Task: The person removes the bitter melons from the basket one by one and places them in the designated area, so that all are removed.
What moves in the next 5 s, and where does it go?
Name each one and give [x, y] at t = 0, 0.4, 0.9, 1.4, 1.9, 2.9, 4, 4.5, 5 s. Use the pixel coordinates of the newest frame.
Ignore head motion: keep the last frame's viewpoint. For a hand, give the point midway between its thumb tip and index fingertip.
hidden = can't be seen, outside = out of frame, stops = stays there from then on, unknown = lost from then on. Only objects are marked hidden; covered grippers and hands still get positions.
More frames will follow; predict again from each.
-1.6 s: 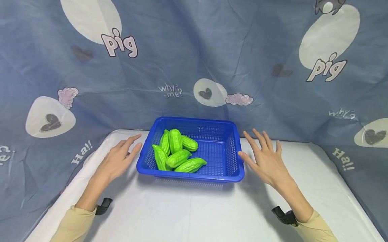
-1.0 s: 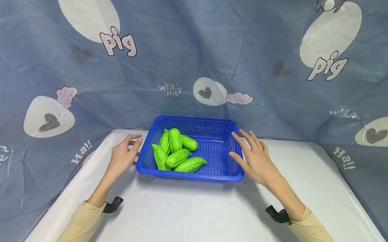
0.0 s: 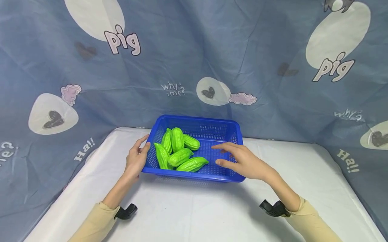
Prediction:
green bitter melon: [193, 164] [193, 164] [193, 164] [193, 164] [192, 164] [196, 167] [208, 154] [224, 139] [242, 127]
right hand: [210, 154] [199, 154] [191, 151] [187, 155] [188, 160] [190, 166] [205, 149] [224, 137] [242, 126]

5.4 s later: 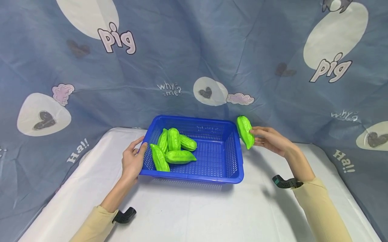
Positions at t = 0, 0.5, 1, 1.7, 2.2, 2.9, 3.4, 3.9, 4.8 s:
green bitter melon: [246, 132] [248, 139] [246, 145] [246, 146] [244, 146] [242, 147] [246, 147] stops
right hand: [246, 131] [247, 137] [245, 142] [244, 143] [245, 142] [239, 142] [245, 143] [244, 143] [253, 127]

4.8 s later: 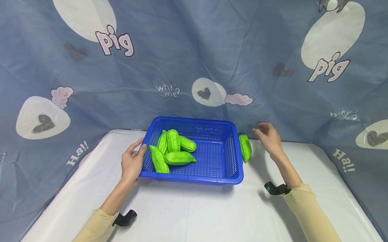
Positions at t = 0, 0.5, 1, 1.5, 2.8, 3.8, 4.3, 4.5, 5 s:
green bitter melon: [180, 158] [180, 158] [180, 158] [180, 158] [184, 162] [186, 162] [186, 156] [188, 152] [196, 147]
right hand: [252, 127] [234, 123] [209, 124] [188, 131] [179, 157] [180, 159] [182, 152] [184, 148] [193, 143]

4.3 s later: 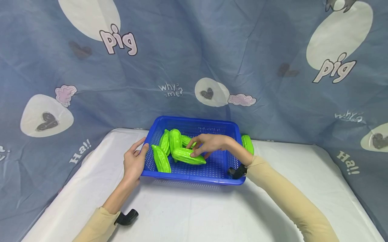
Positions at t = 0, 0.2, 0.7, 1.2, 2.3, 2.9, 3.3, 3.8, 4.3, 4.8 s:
green bitter melon: [189, 156] [190, 152] [198, 147] [210, 142] [246, 137] [258, 140] [261, 144] [262, 148] stops
right hand: [184, 152] [186, 148] [195, 143] [209, 138] [245, 135] [259, 138] [262, 143] stops

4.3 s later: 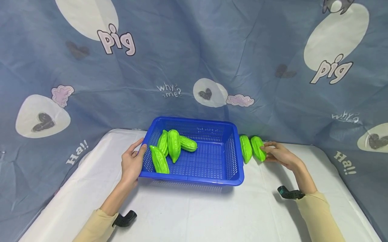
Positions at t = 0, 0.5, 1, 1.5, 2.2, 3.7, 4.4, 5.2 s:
right hand: [259, 146] [259, 145] [263, 139] [261, 132] [253, 127] [192, 127] [177, 135] [172, 137]

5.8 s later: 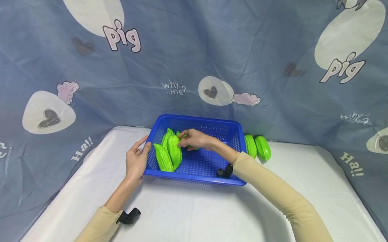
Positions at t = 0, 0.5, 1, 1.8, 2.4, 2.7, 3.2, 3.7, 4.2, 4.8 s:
green bitter melon: [175, 151] [175, 153] [177, 152] [176, 146] [180, 143] [184, 142] [192, 141] [205, 141] [220, 139] [239, 140]
right hand: [173, 141] [173, 143] [173, 140] [173, 134] [177, 131] [180, 128] [189, 128] [201, 129] [217, 126] [237, 128]

